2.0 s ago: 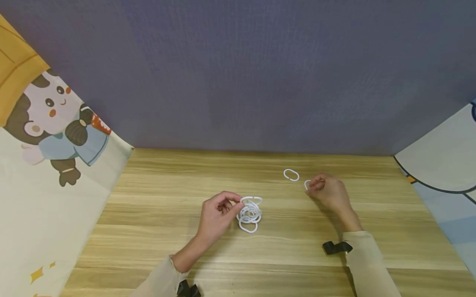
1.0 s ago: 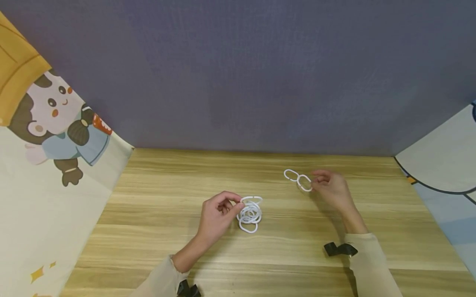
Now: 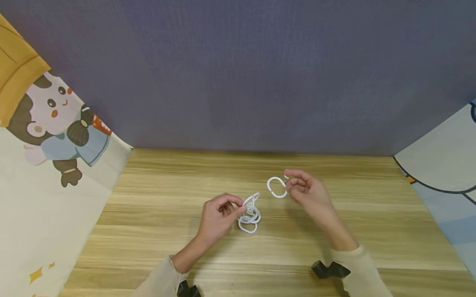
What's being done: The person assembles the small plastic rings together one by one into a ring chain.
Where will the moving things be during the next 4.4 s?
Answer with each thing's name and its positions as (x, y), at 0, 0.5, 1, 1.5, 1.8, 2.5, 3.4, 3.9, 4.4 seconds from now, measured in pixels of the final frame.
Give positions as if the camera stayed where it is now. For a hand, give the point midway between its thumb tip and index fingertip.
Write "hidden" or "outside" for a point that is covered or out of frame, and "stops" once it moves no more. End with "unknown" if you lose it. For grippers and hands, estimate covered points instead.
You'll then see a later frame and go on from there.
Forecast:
white plastic ring: (277, 187) (264, 194) (261, 197) (265, 197) (269, 199) (270, 200) (265, 198) (263, 204) (262, 204)
right hand: (288, 183) (276, 190) (272, 192) (276, 191) (279, 190) (279, 188) (273, 185) (270, 192) (269, 193)

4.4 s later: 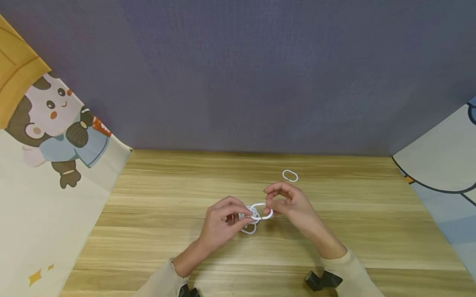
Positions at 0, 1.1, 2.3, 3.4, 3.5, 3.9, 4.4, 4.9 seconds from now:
white plastic ring chain: (249, 220) (252, 220) (257, 215) (250, 226) (250, 226) (248, 223) stops
white plastic ring: (261, 211) (257, 211) (261, 206) (257, 217) (256, 217) (254, 213) (251, 207) (252, 205)
white plastic ring: (290, 176) (290, 176) (290, 176) (294, 192) (294, 192) (294, 188) (294, 179) (283, 179)
left hand: (253, 220) (249, 213) (254, 208) (248, 218) (248, 218) (246, 214) (243, 210) (244, 210)
right hand: (268, 200) (283, 189) (307, 175) (302, 187) (302, 188) (304, 184) (304, 175) (295, 179)

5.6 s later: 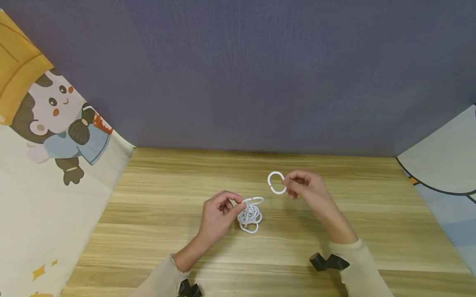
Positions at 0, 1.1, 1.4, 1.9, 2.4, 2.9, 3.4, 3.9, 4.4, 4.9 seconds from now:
white plastic ring chain: (251, 214) (250, 214) (250, 213) (249, 213) (250, 216) (254, 217) (260, 212) (264, 209) (269, 204) (270, 197)
white plastic ring: (277, 183) (259, 194) (261, 191) (265, 196) (272, 201) (275, 202) (284, 195) (294, 189) (305, 181) (317, 177)
left hand: (246, 205) (246, 207) (245, 206) (244, 204) (246, 207) (253, 214) (252, 209) (256, 210) (260, 212) (246, 207)
right hand: (286, 184) (268, 198) (270, 196) (273, 194) (276, 194) (277, 193) (287, 187) (298, 180) (308, 172) (321, 169)

